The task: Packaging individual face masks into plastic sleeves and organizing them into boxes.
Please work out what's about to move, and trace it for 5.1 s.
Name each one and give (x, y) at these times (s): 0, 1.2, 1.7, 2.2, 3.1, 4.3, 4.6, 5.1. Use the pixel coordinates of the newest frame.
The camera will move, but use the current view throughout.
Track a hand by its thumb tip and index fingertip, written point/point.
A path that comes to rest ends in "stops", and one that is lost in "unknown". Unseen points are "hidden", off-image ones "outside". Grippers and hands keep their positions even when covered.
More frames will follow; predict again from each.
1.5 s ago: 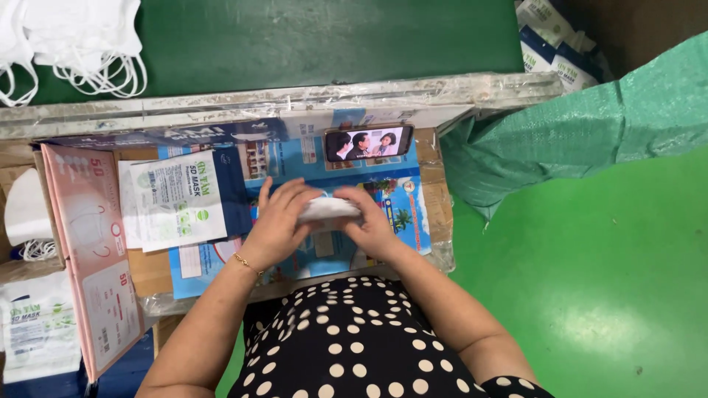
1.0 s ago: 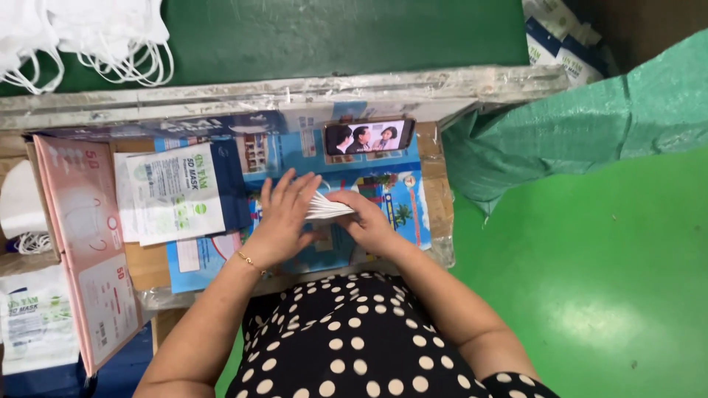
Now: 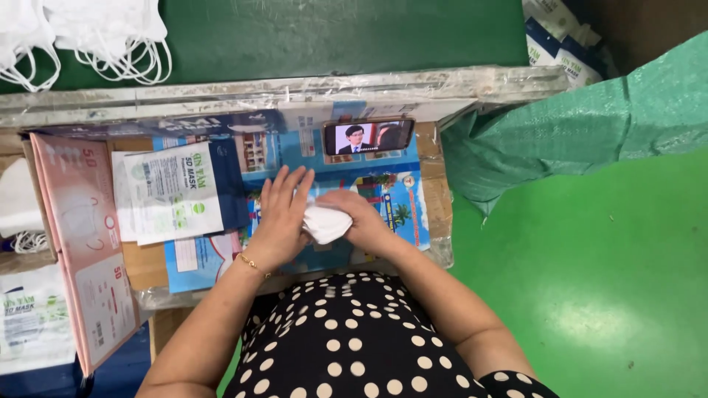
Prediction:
stack of white face masks: (326, 223) (324, 211) (331, 214) (327, 220) (407, 223) (328, 218) hidden hidden
white and navy mask pouch: (188, 190) (188, 190) (188, 190) (188, 190) (189, 191) (268, 212) (288, 237) (295, 236)
left hand: (306, 229)/(310, 170) (310, 233)/(308, 178) (310, 222)/(315, 211) (311, 231)/(312, 216) (231, 189)/(223, 168) (296, 217)/(289, 212) (312, 226)/(309, 223) (283, 206)/(281, 207)
right hand: (327, 228)/(318, 205) (331, 235)/(325, 196) (357, 196)/(344, 197) (333, 242)/(325, 211) (379, 206)/(372, 204) (320, 238)/(315, 225) (327, 255)/(322, 248) (321, 246)/(315, 217)

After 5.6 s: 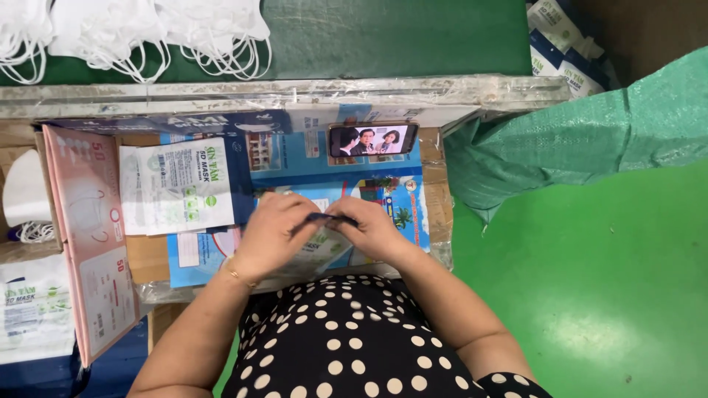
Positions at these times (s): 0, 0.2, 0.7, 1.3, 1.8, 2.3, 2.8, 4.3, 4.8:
stack of white face masks: (217, 22) (217, 22) (223, 41) (337, 176) (341, 202) (350, 213) (369, 193) hidden hidden
white and navy mask pouch: (313, 240) (319, 248) (501, 64) hidden hidden hidden hidden hidden hidden
white and navy mask pouch: (190, 184) (190, 184) (190, 184) (190, 184) (190, 184) (190, 184) (204, 185) (312, 246) (335, 238)
left hand: (317, 223)/(316, 214) (319, 227)/(317, 221) (262, 78)/(222, 17) (313, 199)/(298, 152) (320, 223)/(335, 175) (337, 227)/(348, 189) (248, 185)/(236, 171) (320, 230)/(319, 226) (309, 218)/(306, 209)
right hand: (330, 229)/(329, 209) (338, 230)/(335, 226) (423, 183)/(412, 167) (353, 192)/(357, 170) (334, 223)/(344, 176) (342, 224)/(337, 207) (377, 194)/(377, 188) (336, 262)/(332, 256) (320, 241)/(327, 197)

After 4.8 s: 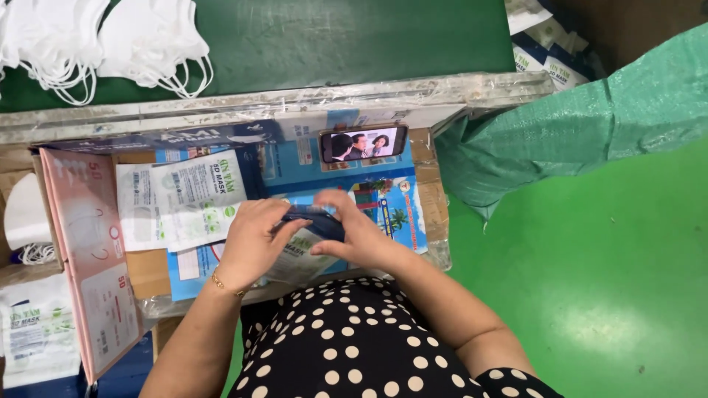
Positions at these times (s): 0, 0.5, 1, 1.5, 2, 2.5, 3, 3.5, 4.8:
stack of white face masks: (152, 40) (152, 40) (152, 40) (193, 54) (309, 204) (325, 220) (323, 220) (328, 230) (335, 206)
white and navy mask pouch: (301, 245) (296, 252) (296, 247) (404, 164) (534, 65) stops
white and navy mask pouch: (208, 198) (208, 198) (208, 198) (208, 198) (208, 198) (208, 198) (208, 198) (208, 198) (271, 190)
left hand: (303, 225)/(299, 216) (305, 233)/(299, 227) (290, 223)/(292, 219) (240, 81)/(197, 37) (292, 217)/(293, 195) (317, 238)/(318, 188) (307, 235)/(314, 184) (318, 241)/(325, 193) (299, 220)/(291, 222)
right hand: (315, 248)/(319, 203) (321, 230)/(315, 222) (334, 230)/(333, 224) (357, 211)/(357, 202) (357, 220)/(338, 179) (329, 229)/(328, 206) (324, 237)/(336, 188) (326, 236)/(324, 213) (324, 211)/(329, 198)

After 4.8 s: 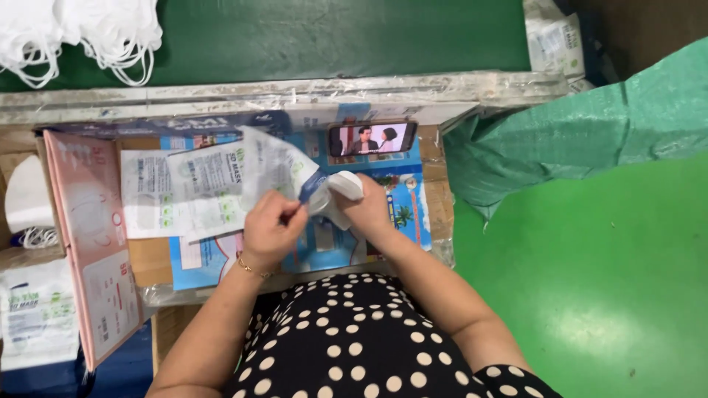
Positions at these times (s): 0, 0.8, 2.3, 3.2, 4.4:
stack of white face masks: (344, 190) (327, 210) hidden hidden hidden
stack of white face masks: (113, 23) (113, 23) (190, 49) (337, 202) (308, 264)
white and navy mask pouch: (279, 171) (297, 236) (476, 71) hidden hidden
white and navy mask pouch: (210, 190) (210, 190) (210, 190) (210, 190) (232, 182)
left hand: (304, 207)/(295, 209) (297, 203)/(294, 202) (253, 86)/(195, 22) (331, 226)/(330, 169) (280, 182)/(271, 188)
right hand: (328, 199)/(334, 186) (323, 241)/(317, 225) (412, 175)/(401, 160) (344, 221)/(346, 185) (336, 247)/(332, 228)

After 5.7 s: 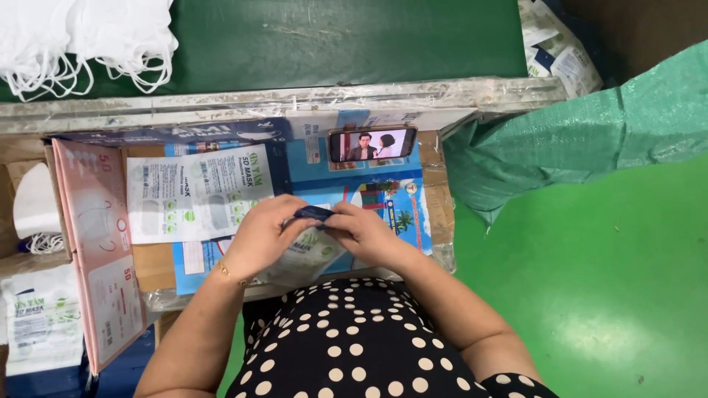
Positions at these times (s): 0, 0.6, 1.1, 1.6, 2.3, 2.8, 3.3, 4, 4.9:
stack of white face masks: (124, 31) (124, 31) (136, 52) (314, 170) (342, 217) (466, 221) (313, 264) (347, 209) hidden
white and navy mask pouch: (304, 245) (315, 241) (477, 66) hidden hidden hidden hidden hidden hidden
white and navy mask pouch: (230, 190) (230, 190) (230, 190) (230, 190) (230, 190) (231, 188) (240, 188) (298, 199) (319, 243)
left hand: (312, 223)/(312, 215) (304, 218)/(305, 215) (189, 86)/(127, 30) (301, 199)/(305, 183) (331, 233)/(338, 187) (286, 201)/(276, 175) (288, 190)/(277, 197) (319, 212)/(314, 201) (322, 232)/(324, 222)
right hand: (332, 236)/(325, 225) (334, 229)/(340, 226) (407, 178)/(397, 160) (355, 204)/(359, 160) (332, 233)/(335, 203) (452, 216)/(423, 244) (334, 260)/(329, 244) (337, 233)/(331, 222) (333, 242)/(330, 209)

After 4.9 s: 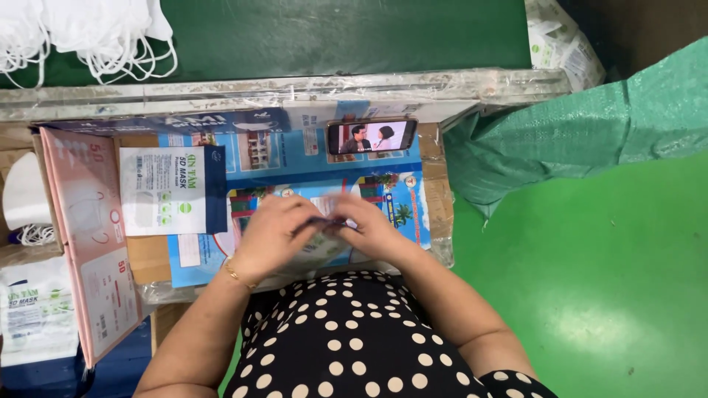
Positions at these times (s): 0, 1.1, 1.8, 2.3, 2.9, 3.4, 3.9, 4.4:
stack of white face masks: (108, 24) (111, 23) (325, 203) (335, 214) (351, 210) (346, 190) (321, 210) (340, 218)
white and navy mask pouch: (313, 240) (511, 13) hidden hidden hidden hidden hidden hidden
white and navy mask pouch: (173, 190) (173, 190) (173, 190) (173, 190) (173, 190) (184, 188) (273, 180) (250, 266)
left hand: (316, 228)/(318, 218) (138, 50)/(84, 6) (297, 206)/(268, 154) (320, 226)/(327, 180) (258, 197)/(259, 173) (224, 176)/(216, 175) (311, 207)/(299, 201) (308, 217)/(301, 211)
right hand: (326, 239)/(324, 205) (343, 215)/(344, 208) (343, 209)/(342, 191) (328, 230)/(334, 188) (362, 222)/(355, 204) (356, 205)/(357, 178) (326, 208)/(327, 194) (350, 234)/(339, 217)

